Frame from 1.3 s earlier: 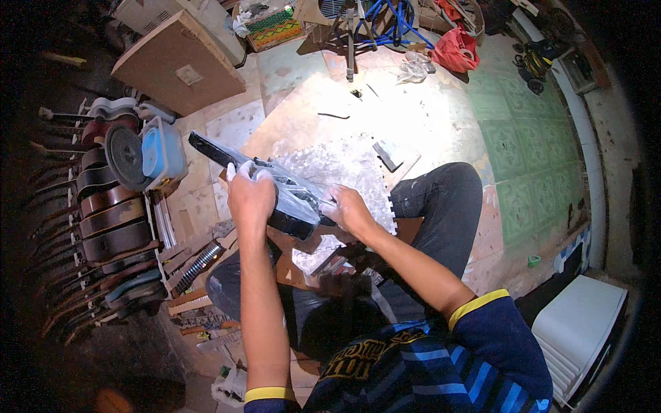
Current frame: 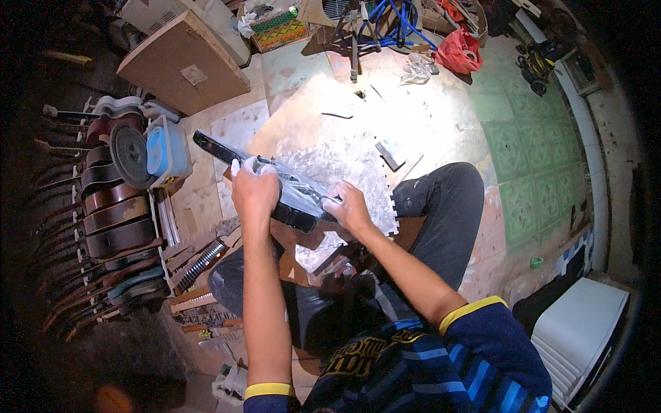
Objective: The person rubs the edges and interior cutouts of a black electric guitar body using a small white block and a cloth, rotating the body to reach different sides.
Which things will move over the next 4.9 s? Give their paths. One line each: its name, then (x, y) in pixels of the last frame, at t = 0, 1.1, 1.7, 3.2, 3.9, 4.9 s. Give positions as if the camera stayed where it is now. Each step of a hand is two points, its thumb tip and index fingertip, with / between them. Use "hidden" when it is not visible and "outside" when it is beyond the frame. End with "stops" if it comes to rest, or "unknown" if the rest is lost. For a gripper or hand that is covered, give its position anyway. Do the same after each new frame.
black electric guitar body: (285, 189) (285, 188) (283, 189) (283, 189) (282, 188) (277, 209)
small white sanding block: (333, 194) (336, 193) (335, 195) (359, 197) (355, 200) (356, 243)
left hand: (264, 168)/(252, 161) (264, 162)/(252, 157) (262, 163)/(252, 158) (261, 163)/(253, 159) (260, 163)/(252, 159) (256, 227)/(245, 212)
right hand: (327, 201)/(331, 196) (327, 203)/(331, 196) (326, 202)/(329, 200) (361, 203)/(354, 180) (358, 210)/(350, 181) (358, 250)/(347, 224)

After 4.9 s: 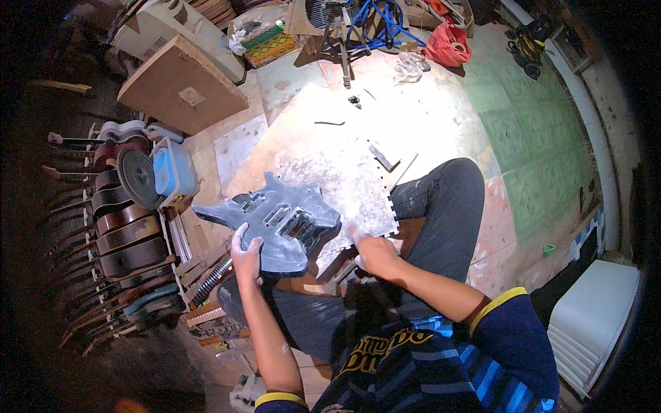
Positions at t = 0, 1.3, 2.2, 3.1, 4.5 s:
black electric guitar body: (277, 220) (308, 203) stops
small white sanding block: (357, 248) (354, 230) (365, 222) (365, 197) (369, 202)
left hand: (259, 239)/(248, 225) (350, 232)/(354, 229) (351, 218)/(350, 222) (317, 189)/(292, 180) (323, 190)/(291, 179)
right hand: (360, 254)/(348, 230) (356, 231)/(356, 225) (365, 221)/(363, 220) (358, 195)/(365, 196) (363, 197)/(369, 197)

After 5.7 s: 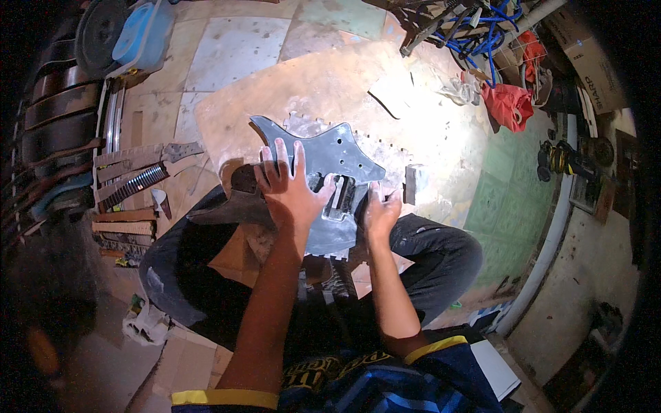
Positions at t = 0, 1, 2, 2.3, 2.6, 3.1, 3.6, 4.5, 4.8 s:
small white sanding block: (382, 191) (371, 189) (384, 189) (378, 189) (370, 196) (365, 201) (363, 208) (369, 188) (369, 192)
right hand: (370, 184)/(373, 189) (364, 188)/(369, 194) (373, 186)/(375, 185) (368, 190)/(373, 193) (359, 204)/(367, 203) (356, 208)/(363, 207) (356, 212)/(361, 211) (359, 192)/(364, 197) (356, 199)/(360, 198)

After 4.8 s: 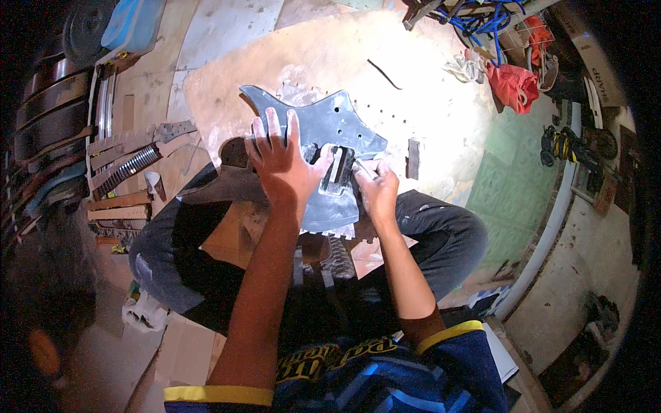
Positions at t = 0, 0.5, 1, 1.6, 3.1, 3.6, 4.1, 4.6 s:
small white sanding block: (369, 167) (367, 173) (367, 188) (369, 188) (370, 173) (371, 164) (367, 187) (375, 161)

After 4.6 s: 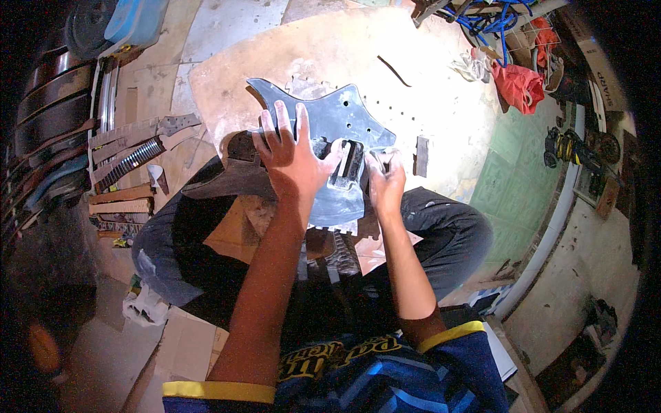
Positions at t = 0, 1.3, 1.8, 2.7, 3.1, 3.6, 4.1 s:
right hand: (367, 163)/(374, 167) (375, 154)/(375, 156) (379, 153)/(378, 156) (377, 159)/(380, 157) stops

